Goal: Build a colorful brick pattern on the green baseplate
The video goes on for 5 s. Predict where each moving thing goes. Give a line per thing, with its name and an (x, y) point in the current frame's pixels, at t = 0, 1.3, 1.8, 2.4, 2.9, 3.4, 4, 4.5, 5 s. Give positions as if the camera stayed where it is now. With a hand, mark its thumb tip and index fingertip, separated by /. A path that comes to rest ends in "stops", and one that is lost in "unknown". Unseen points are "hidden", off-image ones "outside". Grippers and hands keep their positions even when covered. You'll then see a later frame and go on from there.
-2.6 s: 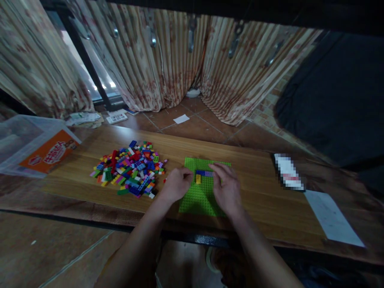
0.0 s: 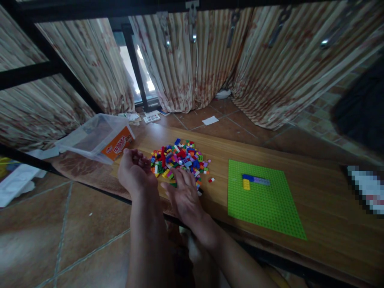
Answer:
dark green rectangular brick: hidden (207, 168) (214, 165) (218, 163) (222, 165) (226, 167) (224, 174) (223, 174) (228, 173)
small yellow brick: hidden hidden (209, 165) (214, 165) (216, 166) (213, 162) (217, 166) (216, 171) (216, 170)
left hand: (130, 148)/(136, 155) (193, 156)/(192, 156) (212, 169)/(214, 165) (216, 168)/(220, 166) (219, 169)/(223, 168) (213, 165)/(215, 162) (214, 170)/(218, 166) (196, 167)/(201, 162) (194, 169)/(201, 162)
right hand: (167, 189)/(161, 184) (210, 166)/(209, 163) (217, 162)/(211, 163) (222, 162)/(215, 161) (225, 164)/(215, 166) (232, 160)/(223, 162) (221, 164)/(218, 168) (216, 174)/(213, 173) (221, 173)/(218, 169)

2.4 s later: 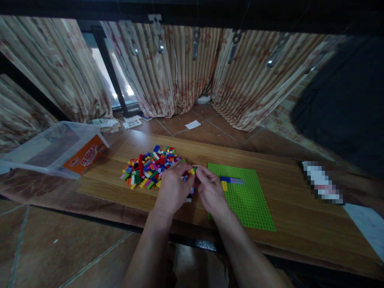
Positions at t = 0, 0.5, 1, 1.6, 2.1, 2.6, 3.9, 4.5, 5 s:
dark green rectangular brick: (195, 169) (199, 171) (203, 173) (201, 180) (203, 179) (207, 178) (227, 195) stops
left hand: (193, 174)/(197, 172) (196, 176)/(200, 173) (191, 172)/(193, 168) (192, 176)/(196, 172) (176, 174)/(181, 169) (174, 177)/(181, 169) (217, 191)/(225, 192) (219, 190)/(226, 187) (218, 188)/(224, 181)
right hand: (198, 169)/(192, 168) (201, 169)/(193, 172) (208, 166)/(201, 168) (197, 170)/(196, 174) (196, 179)/(193, 179) (200, 178)/(198, 174) (231, 200)/(229, 195) (229, 196)/(228, 192) (228, 197)/(229, 194)

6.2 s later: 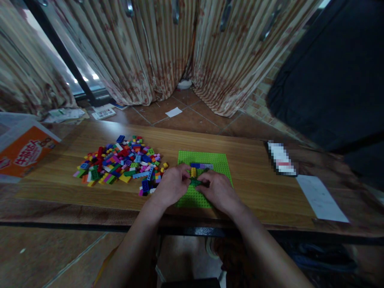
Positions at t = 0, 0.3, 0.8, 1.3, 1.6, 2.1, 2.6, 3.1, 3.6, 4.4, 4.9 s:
dark green rectangular brick: (195, 182) (196, 183) (195, 184) (192, 186) (187, 187) (198, 186) hidden hidden hidden hidden hidden
small light purple brick: hidden hidden hidden hidden hidden hidden (194, 172) (196, 176) (193, 180) stops
left hand: (186, 180)/(193, 171) (189, 181)/(193, 172) (186, 178)/(192, 171) (128, 161)/(133, 158) (151, 160)/(154, 156) (155, 159)/(158, 159) (196, 173)/(196, 172) (191, 176)/(194, 174) (188, 181)/(193, 178) (189, 177)/(193, 173) (188, 177)/(192, 172)
right hand: (198, 187)/(196, 183) (199, 187)/(197, 183) (199, 188)/(197, 183) (194, 191)/(193, 187) (189, 191)/(187, 188) (202, 190)/(200, 187) (205, 173)/(202, 169) (196, 178)/(195, 176) (195, 182)/(193, 181) (196, 180)/(196, 183) (197, 177)/(196, 183)

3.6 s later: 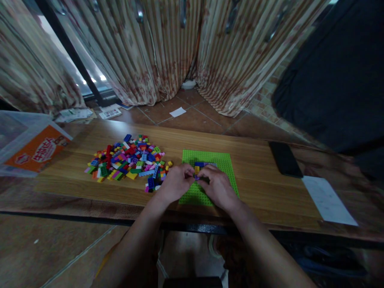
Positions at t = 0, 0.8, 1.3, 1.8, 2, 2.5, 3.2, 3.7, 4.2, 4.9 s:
dark green rectangular brick: hidden hidden hidden hidden hidden hidden (210, 184) (199, 182) stops
right hand: (199, 180)/(197, 180) (200, 179)/(200, 181) (201, 176)/(200, 181) (201, 176)/(198, 179) (202, 180)/(198, 185) (202, 186)/(195, 182) (214, 187)/(210, 185) (201, 184)/(201, 182) stops

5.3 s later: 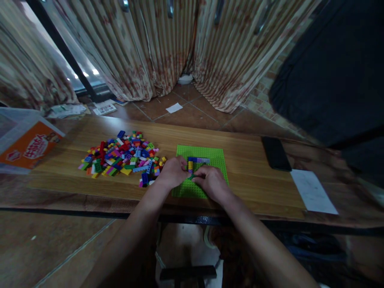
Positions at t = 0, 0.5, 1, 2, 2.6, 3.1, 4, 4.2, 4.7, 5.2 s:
dark blue brick: hidden hidden hidden hidden (216, 166) (212, 168) (211, 165) (207, 164) stops
left hand: (187, 176)/(187, 170) (186, 167)/(188, 168) (140, 143)/(140, 143) (126, 146)/(125, 145) (164, 152)/(164, 149) (185, 161)/(187, 161) (188, 165)/(191, 160) (193, 170)/(196, 162) (198, 175)/(202, 166) (184, 159)/(188, 155)
right hand: (193, 179)/(193, 179) (211, 161)/(209, 164) (197, 163)/(194, 166) (142, 183)/(140, 179) (209, 153)/(212, 164) (211, 163)/(210, 164) (206, 165)/(210, 158) (205, 165)/(208, 158) (214, 158)/(214, 157) (210, 163)/(212, 161)

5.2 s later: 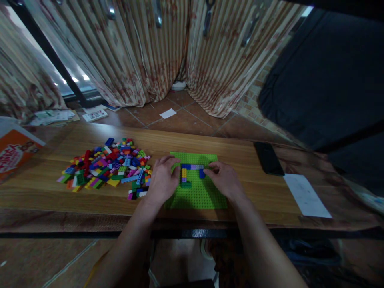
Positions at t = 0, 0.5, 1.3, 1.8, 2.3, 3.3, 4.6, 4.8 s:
left hand: (178, 167)/(181, 163) (196, 178)/(197, 178) (198, 177)/(200, 173) (200, 182)/(203, 176) (193, 173)/(198, 168) (112, 166)/(117, 165) (165, 175)/(167, 171) (173, 171)/(176, 170)
right hand: (205, 170)/(207, 168) (205, 169)/(205, 171) (203, 169)/(204, 171) (203, 170)/(204, 173) (212, 159)/(210, 169) (205, 161)/(205, 169) (168, 182)/(169, 166) (175, 174)/(175, 168)

